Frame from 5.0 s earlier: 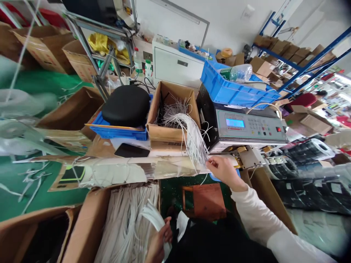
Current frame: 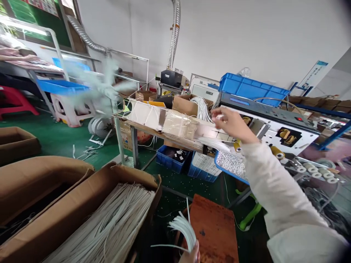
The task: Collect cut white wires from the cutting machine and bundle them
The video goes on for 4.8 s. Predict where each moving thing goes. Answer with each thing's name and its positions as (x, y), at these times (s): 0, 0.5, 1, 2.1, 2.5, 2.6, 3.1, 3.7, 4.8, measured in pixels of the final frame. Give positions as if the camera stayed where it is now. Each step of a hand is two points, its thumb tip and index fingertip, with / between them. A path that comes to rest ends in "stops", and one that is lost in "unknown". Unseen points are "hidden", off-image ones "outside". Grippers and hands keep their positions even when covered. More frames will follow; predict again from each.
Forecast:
bundle of cut white wires: hidden (204, 260) outside outside outside outside outside outside outside
white tie wire: (219, 117) (208, 258) outside outside outside outside (230, 257) (226, 260) (218, 261)
right hand: (213, 122)/(210, 117) outside/(204, 262) outside outside outside outside (219, 262)/outside outside (219, 259)/(220, 259)

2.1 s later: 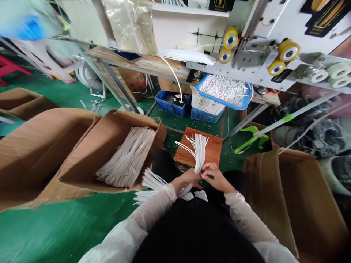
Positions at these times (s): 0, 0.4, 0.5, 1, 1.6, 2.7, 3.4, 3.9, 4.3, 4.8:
bundle of cut white wires: (195, 174) (191, 177) (190, 180) (192, 176) (194, 174) (192, 173) (194, 172) (196, 172) (194, 173) (200, 175)
white tie wire: (200, 174) (195, 169) (194, 169) (208, 163) (205, 165) (197, 165) (200, 163) (200, 162) (199, 165) (180, 161)
left hand: (206, 177)/(200, 178) (198, 176)/(195, 175) (193, 171)/(190, 173) (194, 169)/(197, 160) (197, 166)/(195, 170) (192, 159)/(191, 161) (197, 164)/(198, 165) (197, 163)/(198, 164) (193, 159)/(192, 162) (199, 179)/(197, 179)
right hand: (203, 174)/(203, 178) (197, 170)/(196, 171) (195, 171)/(196, 170) (198, 166)/(199, 168) (199, 166)/(201, 170) (197, 164)/(200, 164) (200, 165)/(200, 165) (201, 163)/(198, 164) (202, 167)/(203, 170) (199, 157)/(197, 159)

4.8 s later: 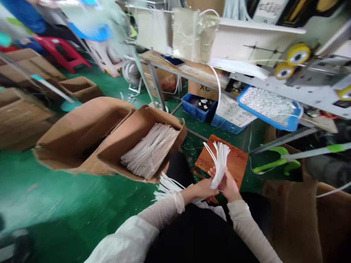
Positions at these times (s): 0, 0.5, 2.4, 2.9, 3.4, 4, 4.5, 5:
bundle of cut white wires: (213, 186) (198, 152) (152, 148) (152, 148) hidden hidden hidden hidden
white tie wire: (200, 168) (181, 160) hidden hidden hidden hidden hidden hidden
single loose white wire: hidden hidden hidden hidden hidden (211, 177) (213, 185) (215, 193)
left hand: (217, 192)/(214, 191) (170, 184)/(169, 180) unknown
right hand: (220, 168)/(216, 170) (196, 128)/(200, 127) unknown

